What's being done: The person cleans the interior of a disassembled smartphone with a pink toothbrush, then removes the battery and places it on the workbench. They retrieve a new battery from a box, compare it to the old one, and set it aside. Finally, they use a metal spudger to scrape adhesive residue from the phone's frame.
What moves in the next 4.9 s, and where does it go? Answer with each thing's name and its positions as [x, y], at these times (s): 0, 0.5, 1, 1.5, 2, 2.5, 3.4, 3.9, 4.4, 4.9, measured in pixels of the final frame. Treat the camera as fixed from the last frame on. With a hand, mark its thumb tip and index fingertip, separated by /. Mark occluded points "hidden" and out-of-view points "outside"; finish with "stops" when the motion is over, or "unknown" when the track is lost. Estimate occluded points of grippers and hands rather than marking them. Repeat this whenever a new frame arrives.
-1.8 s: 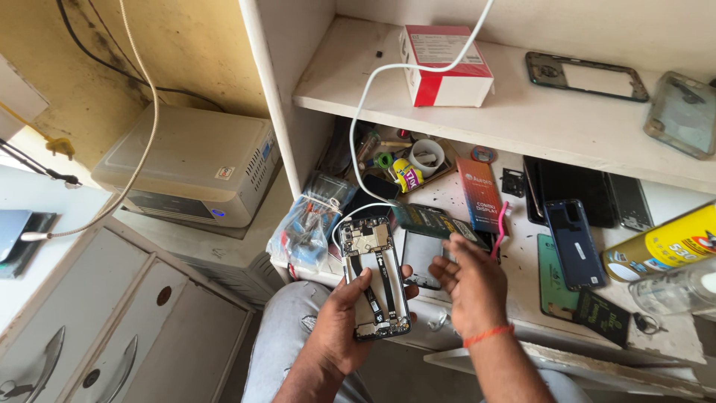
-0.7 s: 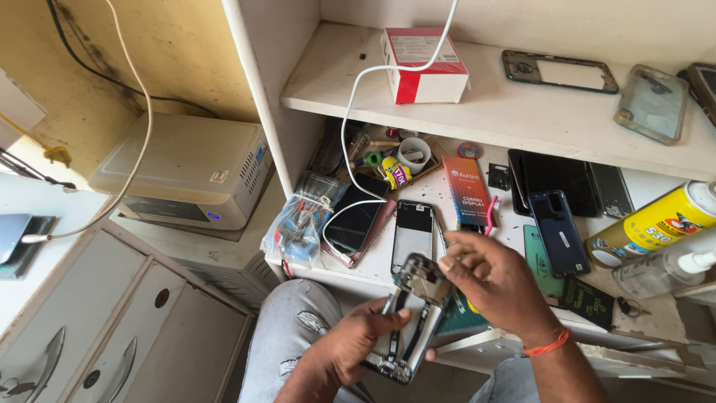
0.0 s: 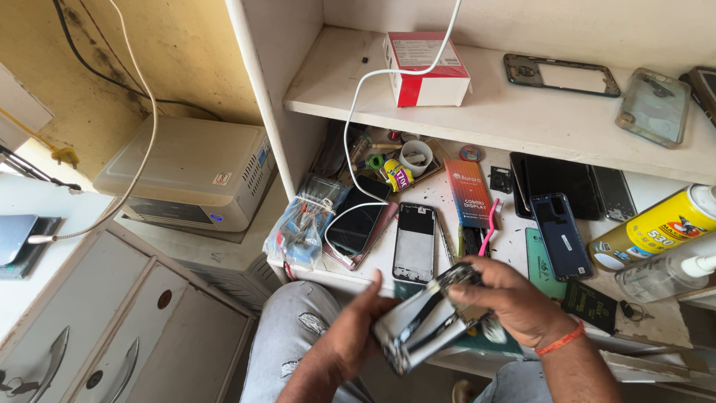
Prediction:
phone frame with circuit board: [432, 317] [464, 278] [433, 294] [467, 304] [477, 315] [449, 328] [430, 325] [425, 323] [410, 327] hidden
green LED combo pouch: [475, 336] [406, 302] [376, 310] [347, 305] [339, 286] [337, 288] [328, 283] [339, 285] [338, 288] [377, 298]
left hand: [378, 278]/[413, 304] [382, 294]/[355, 253] [333, 275]/[360, 253] [300, 254]/[334, 253] [302, 254]/[319, 251] [286, 258]/[322, 242] [281, 265]/[333, 244] [292, 266]/[344, 245] [294, 266]/[345, 246] [345, 264]/[395, 256]
right hand: [457, 290]/[448, 274] [502, 278]/[494, 272] [474, 297]/[467, 292] [511, 311]/[513, 299] [520, 312]/[525, 292] [486, 318]/[483, 308] [472, 321]/[468, 307] [463, 325]/[458, 316] [444, 350]/[424, 328] [410, 347]/[414, 321]

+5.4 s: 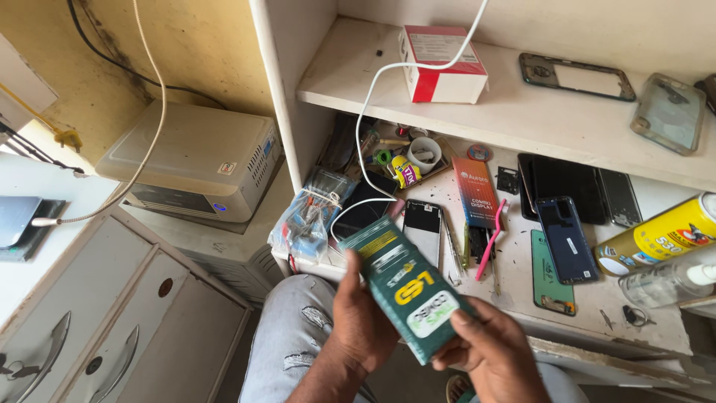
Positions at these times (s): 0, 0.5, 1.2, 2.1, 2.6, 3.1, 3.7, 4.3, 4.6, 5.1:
green LED combo pouch: [406, 289] [450, 115] [382, 53] [370, 63] [342, 62] stops
left hand: [349, 253]/[408, 255] [353, 259]/[395, 263] [415, 293]/[408, 275] [420, 254]/[417, 248] [416, 267]/[418, 254] [418, 263]/[415, 247] [410, 263]/[409, 246] [409, 278]/[414, 255] stops
right hand: [459, 316]/[435, 308] [506, 147]/[483, 147] [396, 58]/[392, 67] [385, 86]/[377, 85] [350, 87]/[356, 100] [452, 198]/[461, 185] [458, 284]/[465, 265] [455, 279]/[466, 255] [460, 282]/[467, 260] [463, 284]/[463, 266]

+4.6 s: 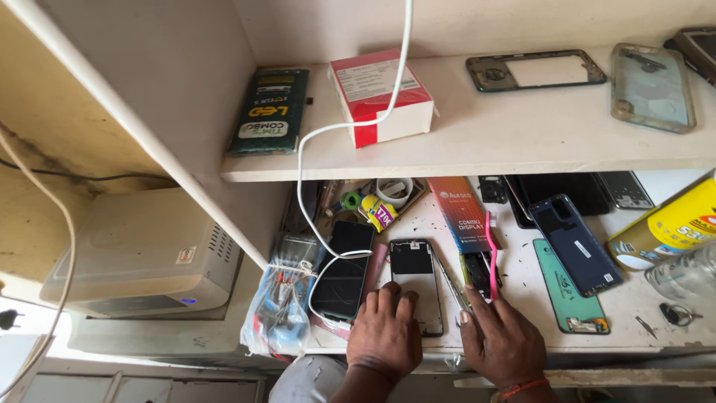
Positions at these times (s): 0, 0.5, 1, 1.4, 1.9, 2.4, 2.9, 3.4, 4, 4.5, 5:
flat metal scraping tool: [450, 281] [450, 281] [450, 281] [447, 271] [508, 284] [508, 326] [538, 329] [536, 325] [525, 306] [527, 306] [511, 291]
left hand: [412, 323]/[413, 294] [412, 325]/[413, 297] [424, 324]/[412, 295] [429, 342]/[415, 296] [424, 343]/[411, 292] [427, 335]/[419, 292] [430, 331]/[422, 287] [435, 335]/[424, 287] [437, 334]/[430, 289] stops
right hand: [466, 312]/[468, 286] [470, 315]/[465, 295] [461, 303]/[465, 283] [455, 277]/[461, 281] [478, 285]/[489, 271] [474, 297]/[487, 294] [503, 310]/[511, 301] [501, 318]/[502, 313] [497, 305]/[497, 308] [497, 304]/[498, 307] [490, 294]/[495, 298]

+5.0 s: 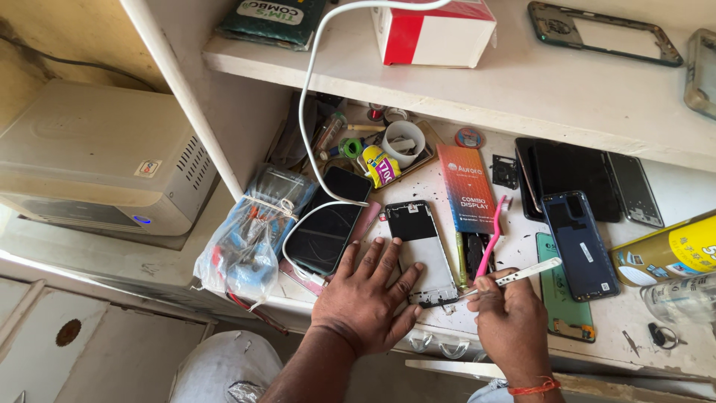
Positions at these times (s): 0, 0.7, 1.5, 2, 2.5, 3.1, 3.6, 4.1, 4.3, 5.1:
flat metal scraping tool: [507, 280] [509, 280] [500, 264] [508, 272] [517, 277] [511, 276] [529, 287] [523, 296] [509, 290] [514, 283]
right hand: [480, 279]/[483, 285] [486, 276]/[483, 285] [474, 267]/[476, 274] [475, 274]/[470, 286] [489, 278]/[487, 289] [479, 276]/[478, 283] [502, 284]/[494, 291] [488, 290]/[484, 291] [479, 286]/[479, 288] [483, 279]/[480, 284]

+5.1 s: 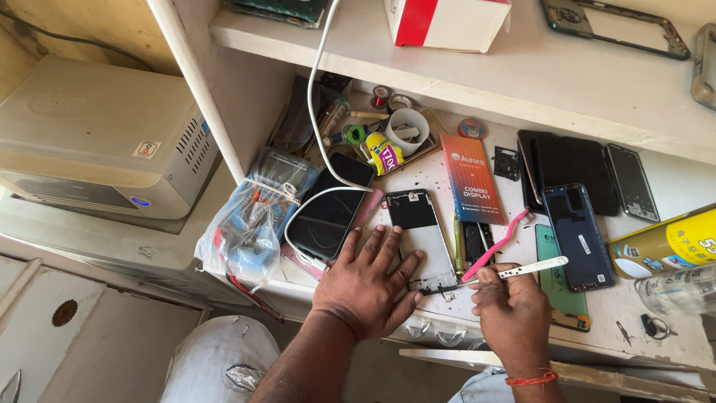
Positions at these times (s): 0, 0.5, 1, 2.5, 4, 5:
flat metal scraping tool: [512, 272] [508, 269] [504, 270] [503, 272] [473, 295] [466, 333]
left hand: [417, 295]/[419, 250] [417, 295]/[419, 250] [417, 295]/[419, 249] [410, 300]/[418, 250] [398, 296]/[417, 249] [398, 298]/[417, 249]
right hand: [482, 268]/[478, 273] [478, 268]/[476, 273] [475, 269]/[473, 275] [473, 272]/[468, 276] [440, 290]/[438, 290] [435, 316]/[441, 303]

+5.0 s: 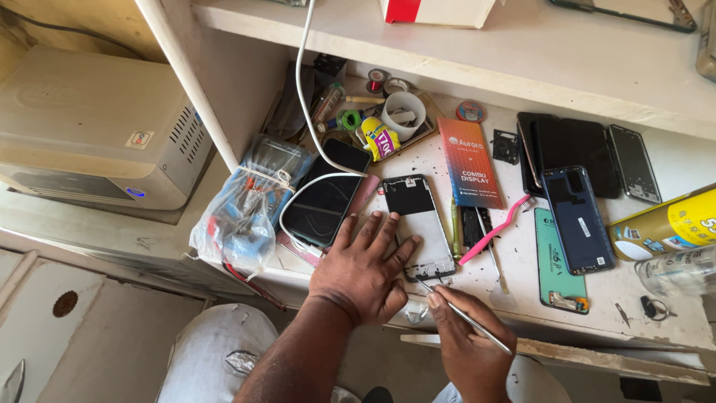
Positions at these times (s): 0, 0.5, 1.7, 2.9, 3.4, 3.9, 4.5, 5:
flat metal scraping tool: [464, 317] [465, 308] [445, 243] [453, 260] [464, 271] [476, 275] [491, 276] [500, 269]
left hand: [396, 283]/[415, 235] [399, 284]/[415, 235] [398, 285]/[414, 236] [400, 284]/[416, 236] [406, 293]/[413, 236] [407, 275]/[419, 235] [415, 281]/[419, 234] [415, 281]/[419, 235]
right hand: [433, 301]/[439, 288] [434, 296]/[433, 285] [420, 261]/[423, 263] [421, 271]/[423, 270] [431, 273]/[429, 268] [443, 275]/[441, 274] [459, 272]/[453, 268] [473, 266]/[475, 261]

